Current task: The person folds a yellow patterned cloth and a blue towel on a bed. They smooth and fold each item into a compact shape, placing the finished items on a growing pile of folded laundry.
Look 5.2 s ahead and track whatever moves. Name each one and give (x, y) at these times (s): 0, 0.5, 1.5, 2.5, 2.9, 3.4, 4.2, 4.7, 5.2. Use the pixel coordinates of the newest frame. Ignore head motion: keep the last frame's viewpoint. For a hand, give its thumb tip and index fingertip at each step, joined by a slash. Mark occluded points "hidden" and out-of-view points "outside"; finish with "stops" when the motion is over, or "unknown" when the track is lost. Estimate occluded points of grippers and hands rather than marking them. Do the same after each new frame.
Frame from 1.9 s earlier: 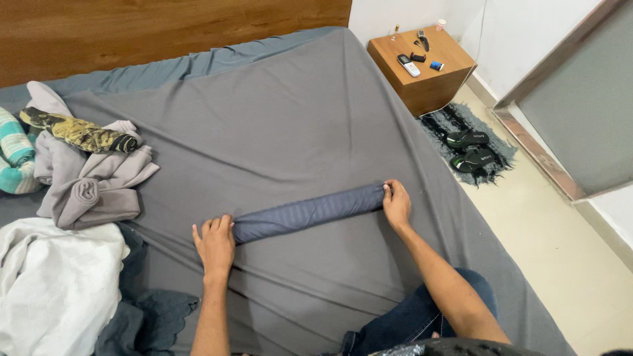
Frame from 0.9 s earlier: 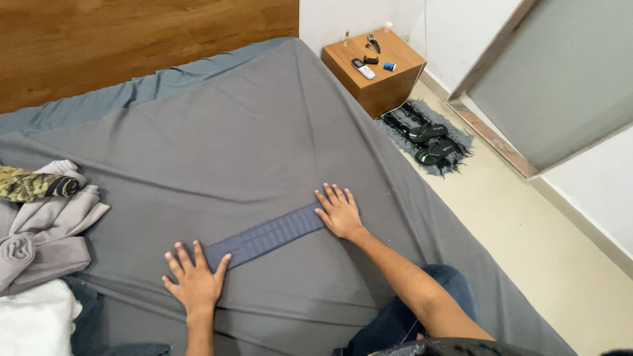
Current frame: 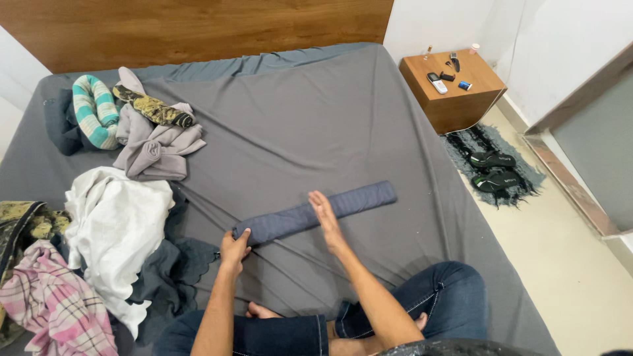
blue striped towel: (311, 214) (320, 214) (345, 207) (347, 201) (344, 208) (344, 213) (357, 214) stops
left hand: (248, 229)/(244, 230) (256, 225)/(249, 231) (299, 232)/(298, 216) (309, 229)/(309, 216) (302, 222)/(304, 215) (323, 229)/(303, 198) (335, 249)/(332, 221) (340, 252)/(341, 224) (332, 247)/(342, 227)
right hand: (322, 206)/(316, 191) (296, 210)/(287, 199) (322, 211)/(309, 215) (320, 209)/(321, 193) (318, 214)/(315, 201) (319, 225)/(324, 209) (368, 209)/(363, 207) (366, 213)/(387, 218) (367, 195)/(377, 195)

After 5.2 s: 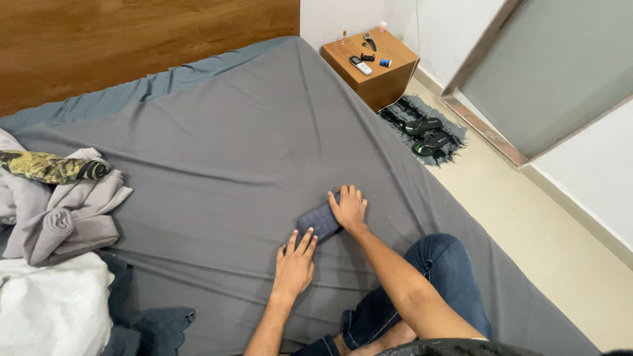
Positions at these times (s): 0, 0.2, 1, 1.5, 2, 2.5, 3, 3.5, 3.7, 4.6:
blue striped towel: (323, 220) (321, 221) (325, 223) (314, 242) (299, 253) (295, 259) (298, 261) (298, 263) (280, 256) (268, 248)
left hand: (309, 262)/(314, 237) (318, 257)/(314, 238) (322, 235)/(307, 222) (295, 260)/(295, 248) (305, 289)/(299, 247) (275, 240)/(272, 243) (282, 239)/(279, 249) (285, 244)/(274, 255) (259, 231)/(253, 243) (233, 229)/(236, 239)
right hand: (328, 194)/(338, 191) (330, 196)/(337, 194) (325, 215)/(330, 199) (334, 241)/(318, 229) (296, 234)/(294, 232) (295, 239)/(299, 234) (295, 241)/(301, 238) (292, 233)/(297, 235) (281, 218)/(288, 230) (253, 217)/(268, 222)

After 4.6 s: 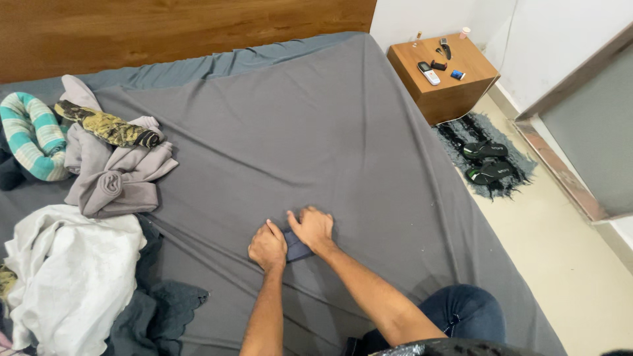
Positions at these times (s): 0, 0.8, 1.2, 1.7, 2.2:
blue striped towel: (297, 246) (304, 243) (303, 250) (305, 242) (193, 194)
left hand: (268, 221)/(269, 229) (285, 224)/(283, 232) (298, 232)/(285, 235) (302, 249)/(286, 243) (176, 215)/(171, 192)
right hand: (289, 214)/(301, 221) (298, 218)/(305, 223) (306, 220)/(311, 224) (311, 205)/(315, 210) (308, 216)/(317, 217)

